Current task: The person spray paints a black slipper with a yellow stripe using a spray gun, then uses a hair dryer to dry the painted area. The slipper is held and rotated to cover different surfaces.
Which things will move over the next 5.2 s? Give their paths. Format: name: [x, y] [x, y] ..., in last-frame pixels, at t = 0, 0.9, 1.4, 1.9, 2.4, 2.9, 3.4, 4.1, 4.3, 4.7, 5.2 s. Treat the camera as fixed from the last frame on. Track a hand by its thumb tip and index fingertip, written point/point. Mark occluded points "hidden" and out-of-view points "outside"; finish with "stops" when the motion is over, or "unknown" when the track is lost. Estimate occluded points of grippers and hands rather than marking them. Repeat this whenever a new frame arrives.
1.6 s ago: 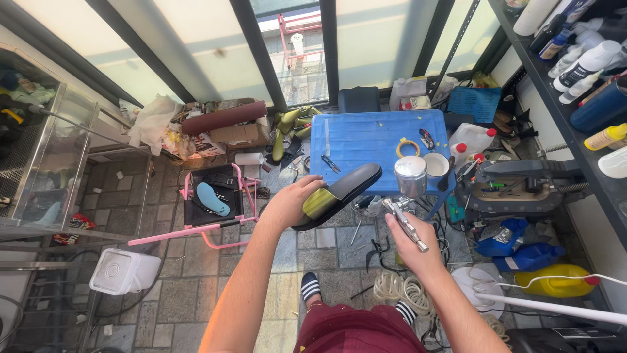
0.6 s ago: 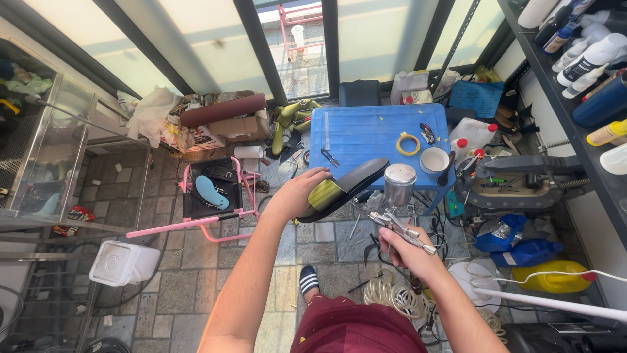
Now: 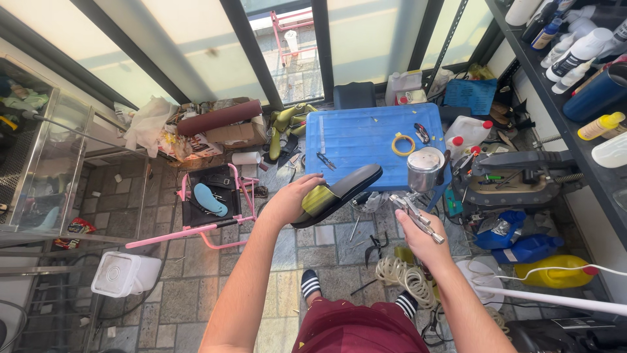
black slipper with yellow-taped strap: [338, 196] [340, 193] [339, 190] [339, 186] [339, 188] [340, 188] [337, 188] [323, 180] [311, 183] [319, 195] [324, 187]
silver spray gun with paint cup: [416, 198] [392, 207] [384, 214] [377, 216] [389, 204] [396, 199] [384, 208] [401, 208] [402, 209] [398, 210] [386, 211]
left hand: [299, 202]/[324, 182] [310, 205]/[328, 180] [309, 202]/[326, 178] [315, 205]/[324, 175] [313, 208]/[324, 177] [314, 207]/[326, 178] [318, 210]/[324, 175] [333, 202]/[313, 186] [322, 188]/[319, 182] [328, 200]/[326, 195] [321, 174]/[321, 179]
right hand: [399, 212]/[401, 227] [380, 222]/[385, 234] [374, 230]/[381, 242] [369, 231]/[376, 242] [379, 221]/[384, 233] [386, 214]/[391, 227] [377, 226]/[380, 231] [386, 222]/[389, 232] [384, 222]/[390, 238] [382, 223]/[386, 238] [378, 227]/[384, 233]

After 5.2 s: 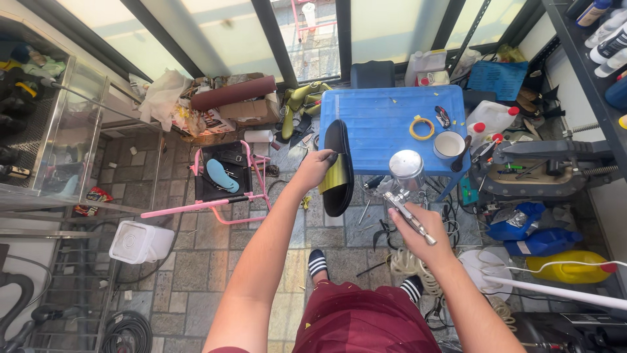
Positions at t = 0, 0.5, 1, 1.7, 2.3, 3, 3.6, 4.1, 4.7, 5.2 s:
black slipper with yellow-taped strap: [338, 169] [345, 164] [344, 165] [344, 168] [346, 172] [341, 179] [341, 180] [340, 183] [331, 184] [325, 184]
silver spray gun with paint cup: [402, 196] [394, 200] [389, 210] [388, 216] [398, 200] [399, 205] [390, 216] [395, 207] [426, 201] [425, 208]
left hand: [336, 155]/[335, 159] [345, 150]/[345, 156] [344, 149]/[345, 155] [342, 151]/[344, 153] [346, 155]/[347, 160] [334, 148]/[333, 157] [330, 150]/[329, 161] [332, 153]/[330, 161] [338, 185]/[327, 168] [338, 186]/[319, 169]
right hand: [393, 213]/[398, 219] [390, 218]/[394, 220] [386, 228]/[394, 236] [385, 234]/[395, 245] [390, 217]/[396, 224] [391, 222]/[394, 227] [385, 234]/[393, 244] [387, 223]/[393, 231] [410, 216]/[411, 220] [410, 224]/[411, 231]

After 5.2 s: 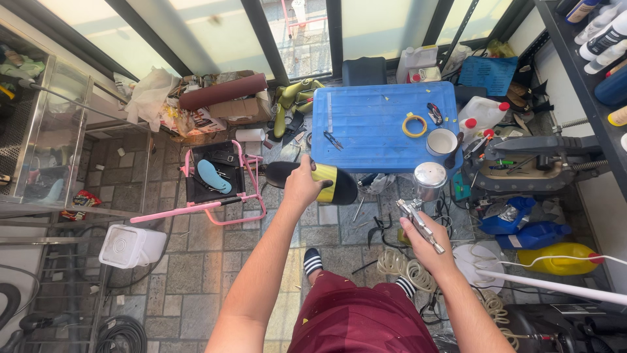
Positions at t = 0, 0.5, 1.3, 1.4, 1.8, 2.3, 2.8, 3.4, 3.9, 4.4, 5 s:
black slipper with yellow-taped strap: [317, 182] [334, 179] [336, 178] [336, 178] [336, 178] [338, 180] [339, 174] [345, 189] [344, 188] [342, 188] [347, 190]
silver spray gun with paint cup: [418, 204] [410, 205] [402, 202] [401, 203] [395, 208] [401, 201] [418, 193] [405, 196] [399, 198] [396, 199] [428, 190]
left hand: [331, 183]/[311, 168] [334, 169]/[329, 162] [334, 167]/[331, 161] [333, 168]/[330, 162] [334, 168]/[331, 161] [336, 170]/[331, 164] [334, 167]/[329, 157] [338, 176]/[334, 166] stops
right hand: [404, 221]/[405, 227] [397, 219]/[401, 230] [390, 216]/[395, 225] [389, 217]/[395, 227] [383, 223]/[389, 233] [391, 218]/[397, 235] [405, 206]/[407, 211] [395, 209]/[399, 219] [390, 212]/[394, 223] [386, 213]/[388, 224] [394, 203]/[404, 208]

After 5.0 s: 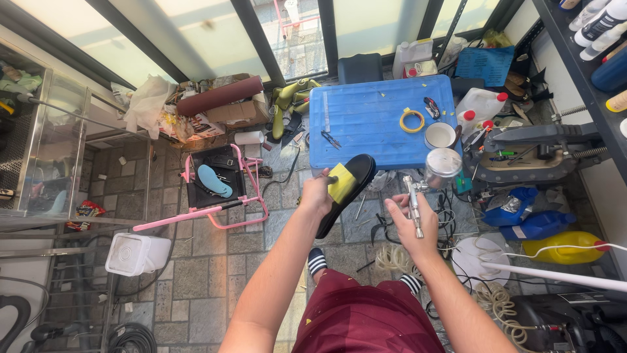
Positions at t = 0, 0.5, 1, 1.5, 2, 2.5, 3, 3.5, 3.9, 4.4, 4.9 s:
black slipper with yellow-taped strap: [344, 190] [367, 187] [373, 191] [357, 208] [342, 197] [341, 197] [340, 198] [339, 196] [340, 198] [339, 191] [340, 188]
silver spray gun with paint cup: [423, 188] [427, 193] [436, 194] [424, 191] [403, 184] [387, 193] [382, 200] [377, 213] [386, 200] [396, 196] [382, 205]
left hand: [335, 178]/[329, 169] [362, 201]/[351, 173] [351, 203]/[353, 172] [346, 195]/[354, 166] [334, 186]/[346, 161] [333, 186]/[344, 162] [331, 184]/[343, 161] [331, 183]/[341, 160] [331, 186]/[342, 161] [330, 182]/[334, 155] [331, 178]/[333, 151]
right hand: [389, 203]/[400, 207] [390, 198]/[400, 198] [403, 214]/[410, 203] [397, 217]/[401, 207] [392, 200]/[399, 210] [381, 210]/[386, 215] [376, 217]/[383, 226] [374, 230]/[382, 243] [378, 215]/[387, 232] [387, 212]/[392, 220] [376, 222]/[382, 228]

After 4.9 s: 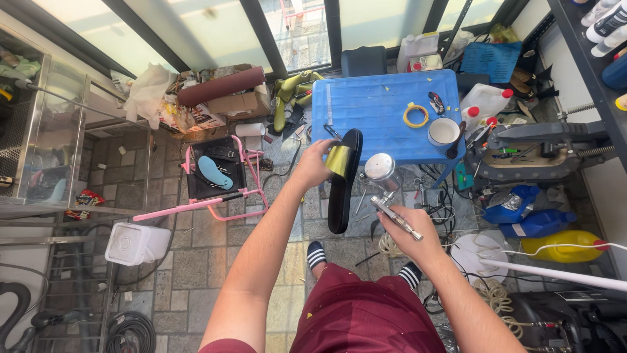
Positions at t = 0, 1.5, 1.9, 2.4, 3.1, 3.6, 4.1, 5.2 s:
silver spray gun with paint cup: [386, 198] [405, 193] [424, 195] [442, 195] [414, 195] [424, 195] [446, 196] [417, 203]
left hand: [334, 170]/[337, 142] [348, 186]/[318, 174] [349, 186]/[319, 175] [347, 185]/[315, 174] [348, 184]/[317, 175] [349, 183]/[315, 173] [347, 177]/[317, 168] [333, 158]/[324, 155]
right hand: [380, 215]/[386, 221] [385, 206]/[385, 221] [405, 207]/[404, 221] [423, 204]/[421, 219] [397, 207]/[400, 220] [404, 206]/[402, 216] [424, 206]/[422, 215] [409, 219]/[416, 228]

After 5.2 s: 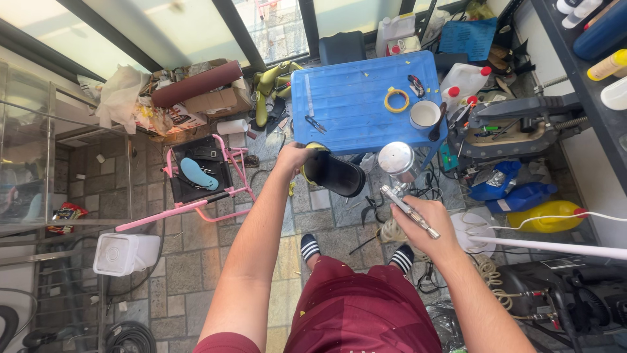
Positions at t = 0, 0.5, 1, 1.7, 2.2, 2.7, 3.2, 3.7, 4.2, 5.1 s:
black slipper with yellow-taped strap: [331, 172] [331, 170] [330, 172] [329, 178] [341, 182] [347, 187] [347, 184] [346, 178] [351, 166] [354, 169]
silver spray gun with paint cup: [400, 190] [395, 197] [396, 193] [407, 182] [416, 182] [408, 185] [395, 193] [386, 197] [395, 195] [418, 171]
left hand: [315, 153]/[307, 150] [314, 153]/[307, 150] [312, 155]/[301, 152] [312, 161]/[298, 154] [319, 167]/[313, 179] [325, 179]/[318, 197] [327, 176]/[321, 198] [325, 170]/[324, 194] [332, 174]/[338, 188] [333, 179]/[319, 190]
right hand: [393, 208]/[401, 215] [391, 217]/[400, 225] [390, 213]/[394, 218] [397, 200]/[403, 210] [402, 195]/[407, 204] [399, 199]/[404, 211] [388, 209]/[393, 218] [381, 215]/[385, 220] [381, 207]/[388, 219] [399, 188]/[400, 201]

